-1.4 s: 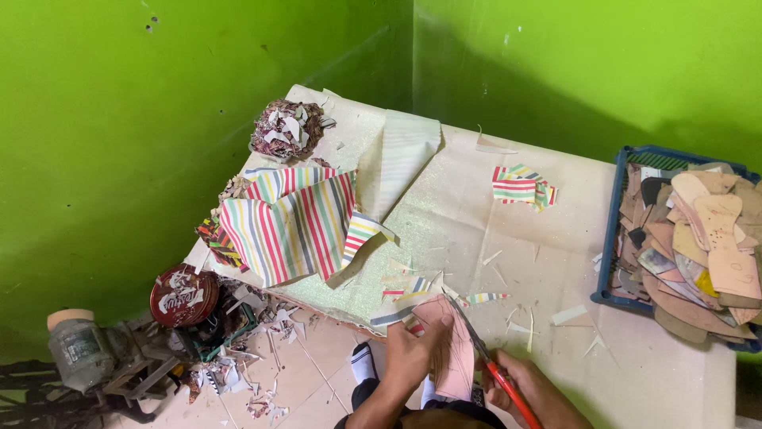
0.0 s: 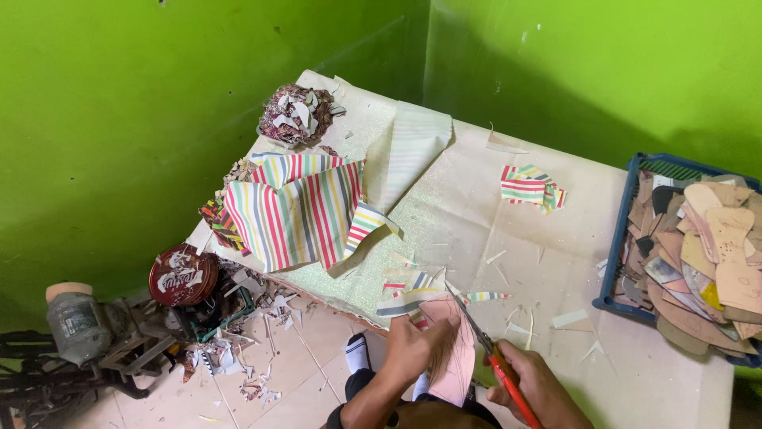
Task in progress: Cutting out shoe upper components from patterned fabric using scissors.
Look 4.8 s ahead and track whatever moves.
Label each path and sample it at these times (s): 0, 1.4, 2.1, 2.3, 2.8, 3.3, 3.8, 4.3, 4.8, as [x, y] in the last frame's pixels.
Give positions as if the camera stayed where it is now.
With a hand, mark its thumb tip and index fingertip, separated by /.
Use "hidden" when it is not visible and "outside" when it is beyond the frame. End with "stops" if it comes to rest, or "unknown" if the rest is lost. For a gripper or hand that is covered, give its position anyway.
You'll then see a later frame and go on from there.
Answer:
scissors with orange and yellow handles: [492, 353] [492, 352] [485, 348] [484, 347] [498, 340] [517, 340] [515, 319] [523, 319] [517, 289]
pink pattern template with striped fabric piece: [448, 342] [448, 348] [447, 350] [447, 352] [445, 341] [452, 352] [466, 376] [471, 361] [441, 311]
left hand: [454, 321]/[450, 308] [453, 325]/[450, 312] [455, 326]/[454, 310] [455, 327]/[455, 312] [446, 316]/[439, 299] [462, 330]/[450, 300] [489, 368]/[481, 345] [477, 356]/[464, 352] [378, 290]/[415, 294]
right hand: [483, 396]/[493, 366] [489, 394]/[475, 360] [465, 391]/[486, 338] [466, 390]/[493, 347] [497, 388]/[483, 339] [501, 364]/[495, 336] [490, 347]/[493, 327] [501, 343]/[510, 325] [482, 304]/[495, 296]

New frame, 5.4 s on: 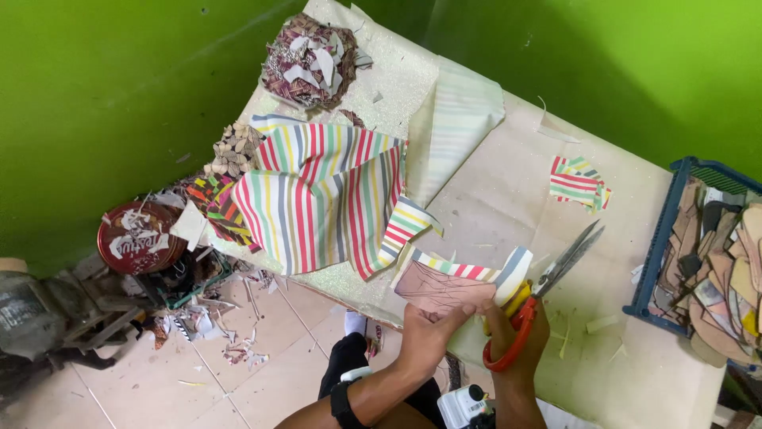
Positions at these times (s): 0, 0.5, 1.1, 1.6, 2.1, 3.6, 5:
scissors with orange and yellow handles: [535, 296] [511, 283] [498, 336] [485, 331] [478, 328] [467, 338] [470, 349]
pink pattern template with striped fabric piece: [450, 286] [433, 270] [423, 246] [445, 256] [441, 256] [419, 277] [423, 286]
left hand: [469, 307]/[469, 294] [457, 290]/[451, 280] [457, 266]/[453, 252] [477, 273]/[467, 257] [473, 272]/[465, 261] [449, 295]/[443, 279] [454, 311]/[450, 296]
right hand: [489, 303]/[502, 292] [472, 289]/[486, 288] [478, 361]/[476, 319] [467, 338]/[465, 319] [467, 354]/[456, 321] [450, 359]/[446, 349] [464, 393]/[446, 351]

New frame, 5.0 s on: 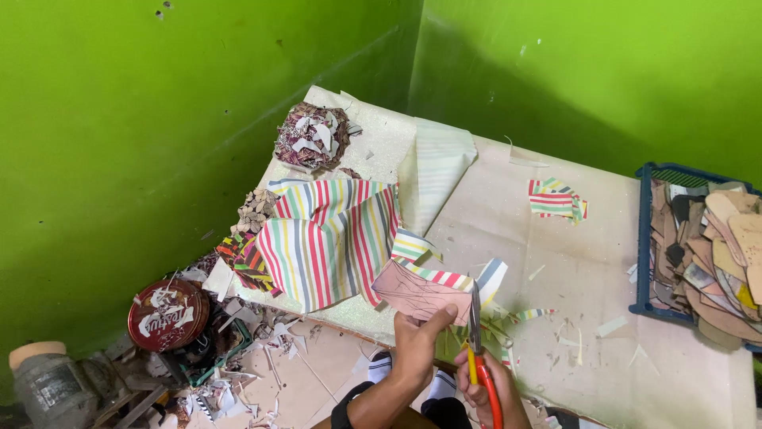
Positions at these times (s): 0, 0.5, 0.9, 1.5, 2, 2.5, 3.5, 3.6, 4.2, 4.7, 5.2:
scissors with orange and yellow handles: [476, 350] [489, 369] [489, 378] [484, 378] [477, 379] [479, 379] [569, 380] [570, 383] [592, 389] [599, 390] [603, 390]
pink pattern template with striped fabric piece: [423, 293] [430, 286] [440, 292] [438, 291] [435, 294] [440, 297] [522, 306] [532, 309] [553, 321] [559, 329] [561, 332]
left hand: [452, 309]/[447, 299] [451, 318]/[452, 314] [450, 326]/[452, 320] [445, 324]/[448, 322] [442, 325]/[443, 321] [448, 329]/[451, 322] [537, 340]/[532, 346] [550, 341]/[547, 345] [574, 357]/[571, 357] [579, 364]/[579, 359] [580, 367]/[580, 364]
right hand: [476, 388]/[457, 360] [501, 410]/[469, 382] [506, 423]/[471, 392] [490, 421]/[467, 394] [484, 385]/[471, 403] [488, 380]/[472, 401] [611, 428]/[550, 401] outside/[557, 403] outside/[577, 412] outside/[580, 411] outside/[579, 405]

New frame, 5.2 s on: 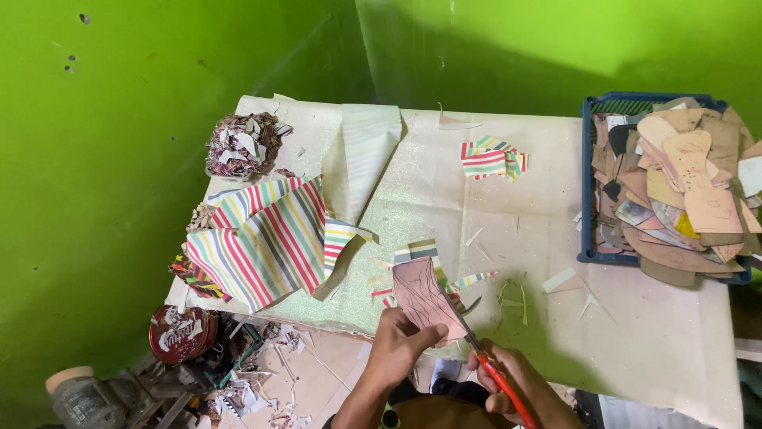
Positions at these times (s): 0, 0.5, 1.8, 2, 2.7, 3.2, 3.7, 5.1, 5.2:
scissors with orange and yellow handles: [479, 350] [478, 350] [504, 328] [503, 328] [500, 319] [509, 369] [503, 364] [495, 361] [494, 364]
pink pattern template with striped fabric piece: [425, 298] [428, 300] [441, 317] [443, 319] [438, 317] [420, 307] [441, 315] [448, 321] [448, 322]
left hand: [441, 330]/[446, 327] [444, 332]/[449, 331] [457, 334]/[461, 325] [445, 318]/[452, 313] [438, 312]/[441, 304] [419, 299]/[422, 295] [440, 306]/[444, 300] [447, 310]/[452, 308] [448, 310]/[453, 309]
right hand: [491, 404]/[471, 369] [497, 409]/[472, 371] [476, 345]/[486, 331] [476, 351]/[487, 338] [474, 345]/[487, 339] [529, 374]/[512, 390] [510, 369]/[495, 377] [501, 395]/[485, 369] [490, 350]/[502, 388]

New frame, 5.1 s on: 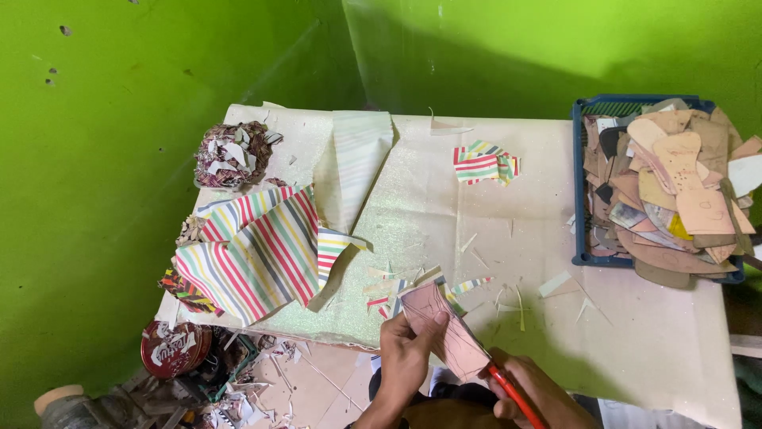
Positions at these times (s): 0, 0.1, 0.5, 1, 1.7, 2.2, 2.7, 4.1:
scissors with orange and yellow handles: [492, 368] [491, 370] [490, 376] [491, 379] [494, 387] [501, 373] [515, 340] [501, 372]
pink pattern template with striped fabric piece: [443, 329] [443, 330] [442, 335] [442, 343] [448, 354] [426, 337] [457, 342] [452, 340]
left hand: [442, 317]/[447, 315] [443, 318]/[447, 317] [439, 322]/[445, 325] [440, 331]/[446, 330] [447, 341]/[453, 342] [424, 326]/[429, 323] [457, 336]/[462, 327] [440, 311]/[443, 305]
right hand: [498, 405]/[482, 376] [487, 356]/[500, 394] [499, 413]/[501, 395] [479, 405]/[481, 388] [477, 405]/[469, 382] [507, 361]/[496, 386] [483, 362]/[493, 347] [495, 384]/[492, 390]

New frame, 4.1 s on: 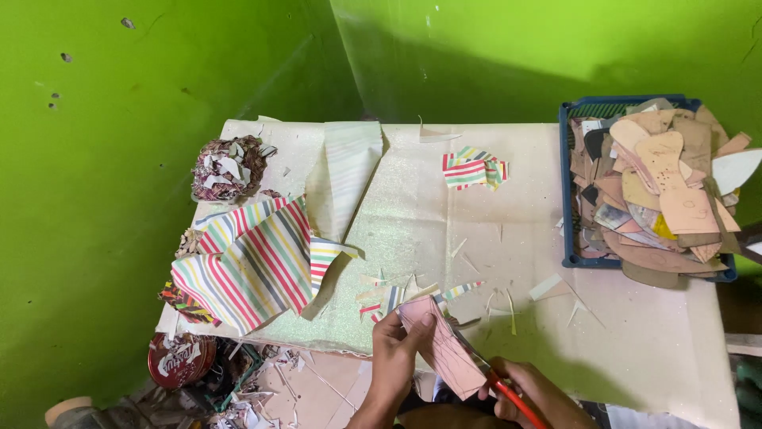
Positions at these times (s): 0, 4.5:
scissors with orange and yellow handles: [494, 378] [488, 353]
pink pattern template with striped fabric piece: [442, 347] [459, 361]
left hand: [429, 318]/[433, 312] [455, 330]/[460, 325]
right hand: [487, 391]/[486, 397] [513, 402]/[491, 373]

